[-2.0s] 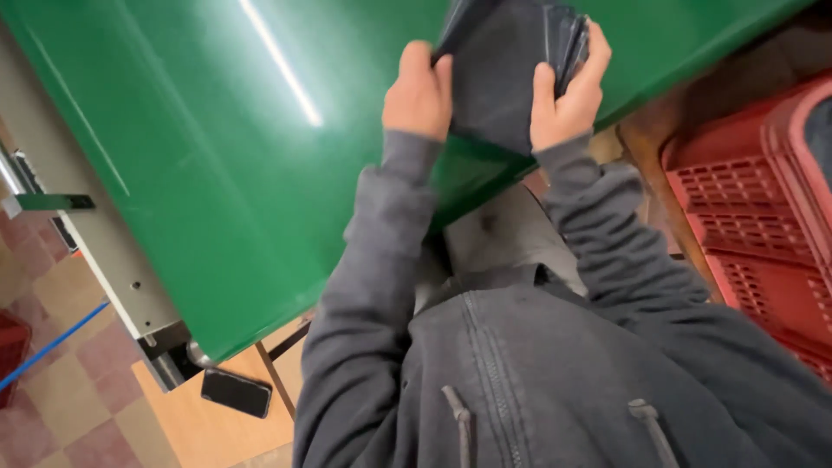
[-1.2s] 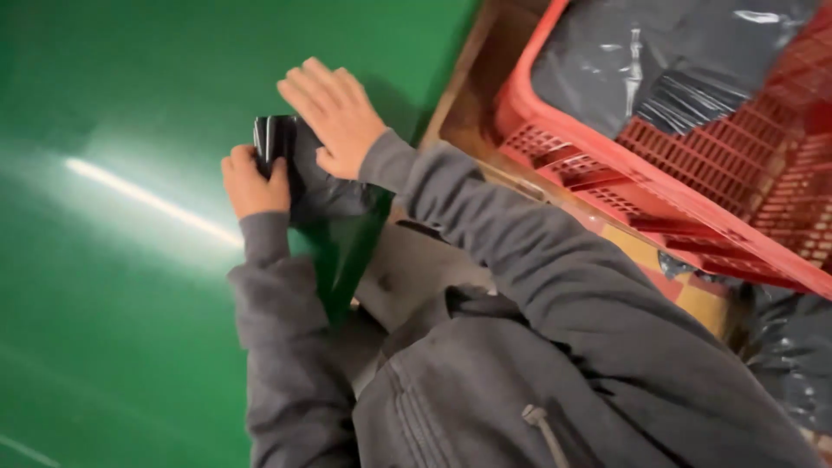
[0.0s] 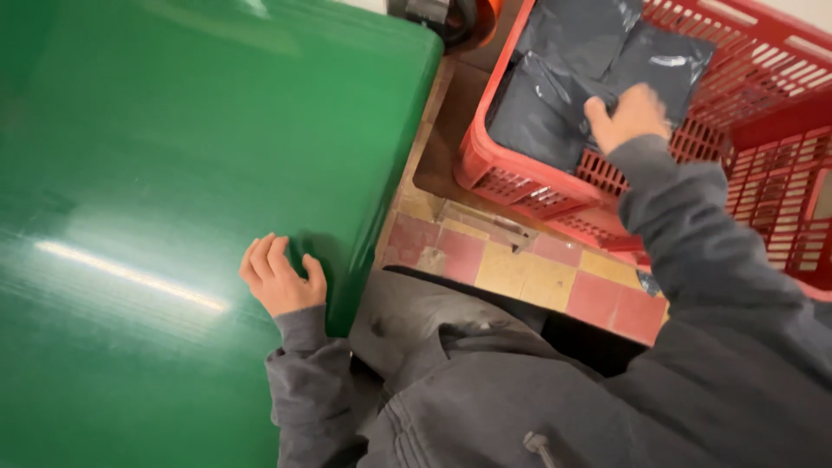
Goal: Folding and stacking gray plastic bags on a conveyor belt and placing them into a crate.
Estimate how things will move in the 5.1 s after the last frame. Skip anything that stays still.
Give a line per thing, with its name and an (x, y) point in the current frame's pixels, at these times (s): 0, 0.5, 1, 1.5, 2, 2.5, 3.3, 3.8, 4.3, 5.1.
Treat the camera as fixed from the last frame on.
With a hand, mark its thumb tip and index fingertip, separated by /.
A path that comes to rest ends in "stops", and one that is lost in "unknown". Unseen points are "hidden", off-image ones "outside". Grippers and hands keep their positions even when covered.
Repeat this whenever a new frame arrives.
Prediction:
gray plastic bag: hidden hidden hidden hidden outside outside outside outside (259, 237) (222, 212)
left hand: (306, 259)/(285, 238) (300, 264)/(282, 247) (314, 277)/(291, 265) (323, 272)/(303, 264) (334, 270)/(316, 263) (346, 312)/(332, 304) (353, 383)/(326, 375) (305, 392)/(242, 407) (321, 431)/(263, 417) (255, 300)/(255, 306)
right hand: (591, 105)/(621, 104) (512, 159)/(513, 89) (548, 125)/(530, 88) (546, 130)/(539, 91) (562, 127)/(555, 91) (582, 54)/(579, 36) (400, 225)/(398, 213) (399, 239)/(397, 234) (353, 213)/(360, 190) (308, 143)/(308, 115)

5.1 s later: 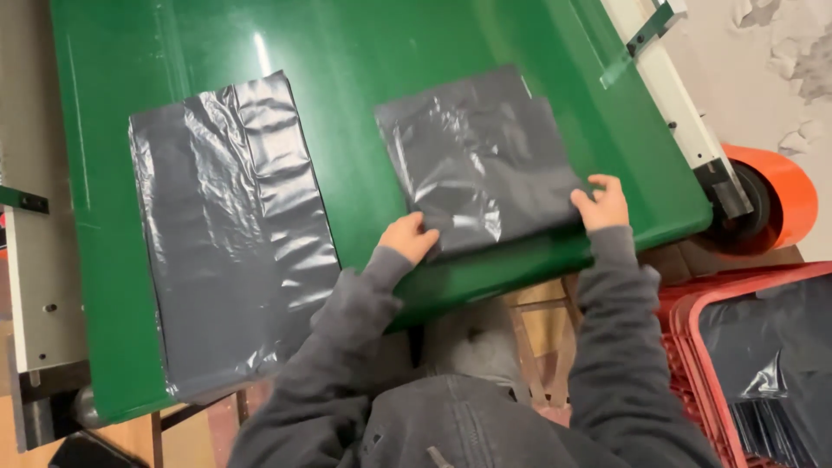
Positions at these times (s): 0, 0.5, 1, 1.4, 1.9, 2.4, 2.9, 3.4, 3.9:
gray plastic bag: (478, 162) (492, 162) (486, 180) (479, 168) (464, 163) (461, 167) (481, 212) (491, 228) (502, 252)
left hand: (437, 236)/(424, 236) (421, 154)/(410, 156) (422, 237)/(396, 225) (426, 245)/(413, 219) (509, 213)/(498, 176) (490, 195)/(488, 175) (402, 171)/(392, 178) (434, 280)/(424, 257) (462, 183)/(465, 220)
right hand: (574, 192)/(593, 177) (571, 161)/(590, 119) (579, 216)/(601, 195) (563, 197)/(592, 173) (520, 115)/(549, 105) (512, 117)/(525, 98) (558, 220)/(552, 219) (507, 269)/(495, 233) (506, 281)/(500, 269)

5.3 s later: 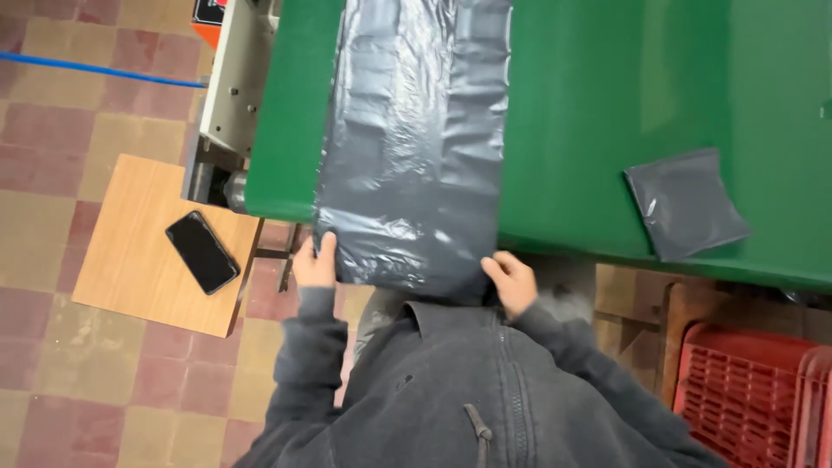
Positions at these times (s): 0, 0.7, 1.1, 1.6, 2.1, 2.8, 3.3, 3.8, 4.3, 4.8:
gray plastic bag: (416, 137) (464, 147) (457, 154) (461, 131) (463, 147) (484, 167) (492, 161) (712, 151) (700, 159) (717, 158)
left hand: (335, 237)/(332, 242) (384, 113)/(392, 125) (389, 146)/(381, 128) (408, 92)/(443, 113) (357, 130)/(368, 127) (455, 173)/(457, 191) (455, 149)/(436, 137) (653, 123)/(656, 104) (639, 130)/(629, 117) (643, 164)/(645, 118)
right hand: (485, 262)/(491, 261) (566, 106)/(545, 117) (514, 99)/(526, 62) (512, 69)/(513, 48) (541, 166)/(524, 161) (481, 230)/(469, 219) (502, 184)/(500, 183) (701, 185)/(724, 172) (703, 184)/(742, 173) (609, 209)/(656, 173)

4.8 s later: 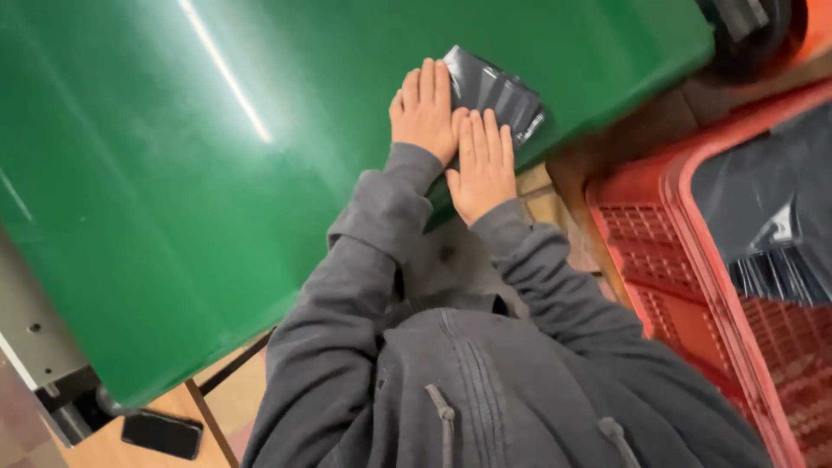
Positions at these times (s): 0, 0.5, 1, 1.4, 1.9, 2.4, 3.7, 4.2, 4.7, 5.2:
gray plastic bag: (487, 104) (556, 172) (805, 266) (753, 251) (745, 206) stops
gray plastic bag: hidden hidden hidden hidden hidden hidden (517, 85) (469, 132) (463, 71) (458, 71)
left hand: (462, 114)/(439, 69) (538, 143)/(551, 120) (596, 198)/(611, 166) (554, 192)/(568, 169) (527, 209)/(536, 190) (458, 238)/(460, 222) (505, 215)/(509, 185) (452, 259)/(470, 233) (384, 123)/(373, 123) (384, 141)/(367, 132)
right hand: (447, 176)/(465, 126) (549, 153)/(600, 95) (823, 289)/outside (754, 279)/(768, 286) (706, 228)/(752, 194) (730, 221)/(739, 200) (585, 191)/(585, 181) (613, 188)/(615, 152) (536, 5)/outside (510, 2)/outside

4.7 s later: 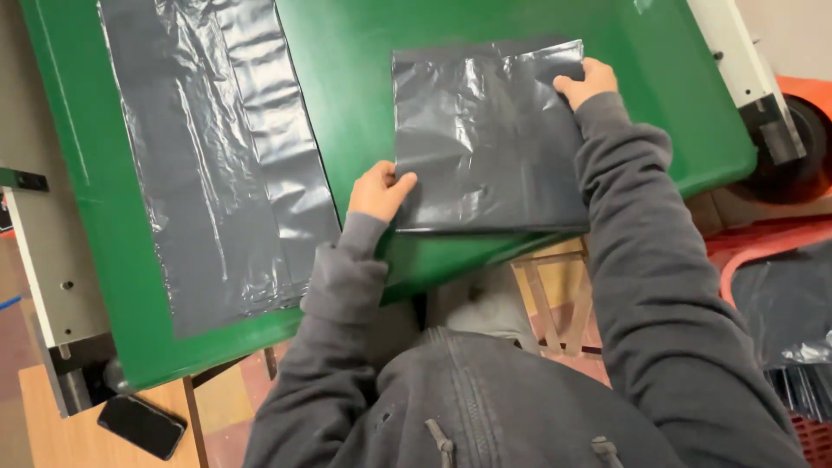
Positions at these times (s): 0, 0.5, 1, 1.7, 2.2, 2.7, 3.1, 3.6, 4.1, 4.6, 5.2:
gray plastic bag: (489, 138) (480, 129) (477, 128) (489, 128) (474, 143) (485, 170) (483, 178) (491, 202) (510, 184) (513, 188) (517, 182)
left hand: (409, 181)/(398, 179) (408, 198)/(392, 188) (441, 123)/(460, 121) (404, 165)/(379, 140) (407, 227)/(404, 209) (422, 212)/(412, 211) (428, 204)/(422, 214) (491, 245)/(476, 245) (471, 173)/(453, 179) (468, 233)/(436, 188) (342, 268)/(303, 227)
right hand: (562, 83)/(568, 76) (536, 77)/(546, 36) (533, 76)/(534, 55) (539, 164)/(544, 158) (525, 86)/(526, 79) (537, 189)/(532, 187) (487, 223)/(486, 194) (486, 261)/(469, 234) (532, 195)/(531, 191) (514, 220)/(547, 182) (348, 266)/(340, 224)

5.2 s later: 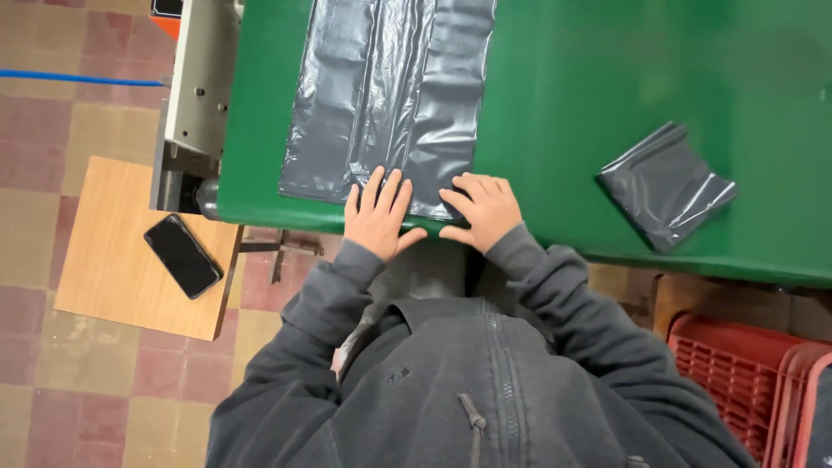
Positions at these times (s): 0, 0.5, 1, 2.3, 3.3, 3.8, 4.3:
gray plastic bag: (390, 91) (356, 131) (444, 173) (457, 110) (481, 149) (492, 165) (512, 164)
left hand: (429, 232)/(408, 181) (384, 203)/(381, 187) (372, 236)/(369, 223) (359, 79)/(422, 104) (436, 214)/(421, 207) (457, 139)/(434, 145) (468, 131)/(455, 127)
right hand: (436, 232)/(442, 191) (418, 219)/(421, 177) (563, 240)/(570, 230) (520, 82)/(519, 70) (440, 214)/(430, 194) (508, 187)/(503, 183) (496, 176)/(500, 173)

